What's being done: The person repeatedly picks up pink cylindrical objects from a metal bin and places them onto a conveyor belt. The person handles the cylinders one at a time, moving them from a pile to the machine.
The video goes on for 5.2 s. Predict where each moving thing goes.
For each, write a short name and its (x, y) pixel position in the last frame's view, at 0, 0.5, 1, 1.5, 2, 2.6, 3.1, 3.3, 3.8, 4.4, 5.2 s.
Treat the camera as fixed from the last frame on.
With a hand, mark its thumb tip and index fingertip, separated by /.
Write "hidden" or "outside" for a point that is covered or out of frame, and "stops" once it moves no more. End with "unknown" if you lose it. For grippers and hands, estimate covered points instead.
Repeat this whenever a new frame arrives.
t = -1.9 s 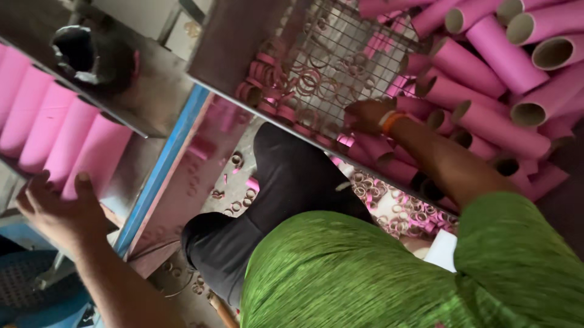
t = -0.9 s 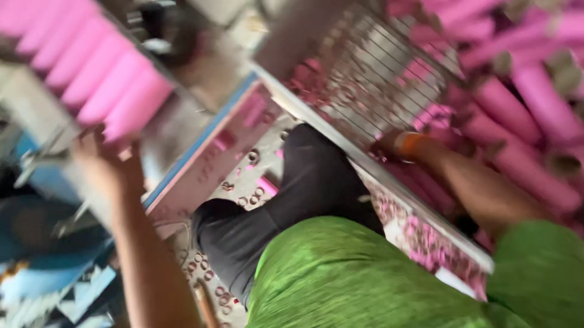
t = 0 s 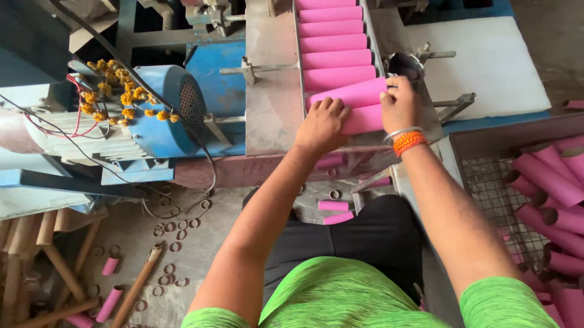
pair of pink paper tubes: (351, 107) (337, 111) (313, 92) (324, 84) (340, 94) (345, 62) stops
pair of pink paper tubes: hidden hidden hidden hidden (526, 275) (361, 112) (350, 111) (345, 110) (327, 97) (334, 84) (333, 62)
left hand: (347, 140)/(349, 109) (340, 135)/(335, 113) (320, 124)/(318, 103) (333, 124)/(327, 103) (348, 129)/(342, 105) (350, 145)/(347, 110) (345, 141)/(341, 112) (346, 126)/(345, 100) (323, 116)/(322, 101) (329, 118)/(325, 98) (351, 139)/(339, 109)
right hand: (384, 93)/(390, 84) (538, 185)/(542, 179) (481, 291)/(478, 284) (470, 288)/(470, 287) (545, 256)/(543, 252) (396, 100)/(399, 90) (528, 203)/(533, 198) (515, 275)/(518, 270) (482, 301)/(487, 293) (472, 293)/(470, 288) (457, 104)/(460, 95)

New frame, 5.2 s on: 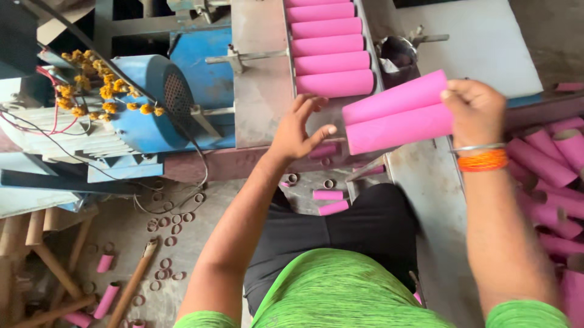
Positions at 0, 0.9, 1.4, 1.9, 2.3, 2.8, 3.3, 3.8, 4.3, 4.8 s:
pair of pink paper tubes: (397, 111) (333, 101) (323, 103) (321, 80) (317, 83) (324, 56) stops
pair of pink paper tubes: hidden (478, 204) (478, 204) (486, 197) (547, 154) (345, 117) (328, 116) (332, 104) (333, 109) (336, 91)
pair of pink paper tubes: hidden hidden hidden hidden hidden hidden hidden hidden (480, 190) (467, 208)
left hand: (337, 130)/(325, 100) (340, 133)/(341, 97) (343, 128)/(340, 107) (333, 125)/(329, 103) (329, 125)/(318, 102) (329, 150)/(323, 112) (322, 148)/(320, 119) (331, 140)/(331, 108) (333, 126)/(330, 101) (334, 123)/(327, 103)
right hand: (445, 94)/(448, 85) (507, 220)/(512, 215) (468, 225)/(486, 235) (518, 210)/(537, 211) outside (372, 103)/(377, 88) (376, 116)/(379, 99) (477, 217)/(476, 206) (474, 238)/(480, 221) (488, 200)/(496, 185)

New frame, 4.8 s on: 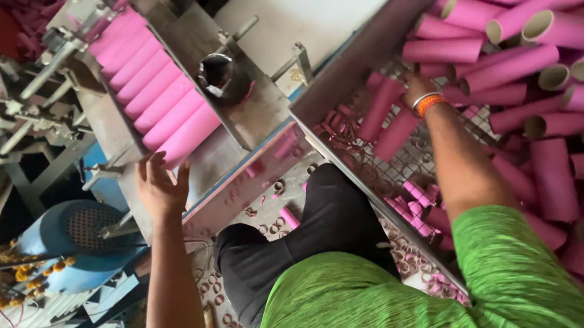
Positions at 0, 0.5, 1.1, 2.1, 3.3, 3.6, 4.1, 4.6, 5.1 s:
pair of pink paper tubes: (181, 128) (170, 130) (147, 105) (147, 105) (147, 105) (147, 105) (147, 105) hidden hidden
pair of pink paper tubes: (388, 120) (394, 127) (252, 105) (188, 134) (174, 127) (174, 125) (144, 100) stops
pair of pink paper tubes: hidden hidden hidden (398, 112) (374, 110) (413, 54) (204, 123) (195, 130) (183, 140)
left hand: (187, 162)/(163, 154) (174, 164)/(153, 159) (165, 163)/(162, 162) (188, 164)/(159, 146) (180, 166)/(157, 157) (179, 165)/(156, 156) (194, 180)/(157, 156) (200, 168)/(178, 152) (180, 168)/(155, 156)
right hand: (403, 98)/(401, 80) (403, 90)/(400, 85) (262, 71)/(261, 56) (429, 123)/(436, 114) (400, 104)/(398, 91) (435, 42)/(440, 17) (209, 101)/(198, 80) (309, 78)/(310, 65) (450, 167)/(450, 159)

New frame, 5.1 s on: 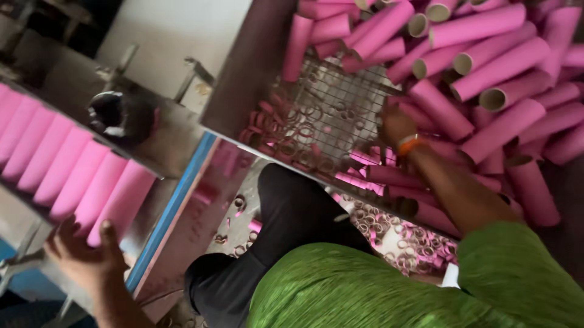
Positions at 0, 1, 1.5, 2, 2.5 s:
pair of pink paper tubes: (111, 196) (85, 187) (82, 178) stops
pair of pink paper tubes: hidden hidden (352, 87) (72, 151) (148, 109)
single pink paper tube: hidden hidden (356, 124) (130, 201) (118, 198)
left hand: (113, 228)/(80, 225) (104, 225)/(74, 227) (110, 222)/(70, 223) (162, 241)/(79, 237) (131, 222)/(86, 210)
right hand: (379, 126)/(377, 119) (397, 144)/(393, 117) (367, 105)/(361, 85) (124, 145)/(100, 130) (175, 86)/(151, 52)

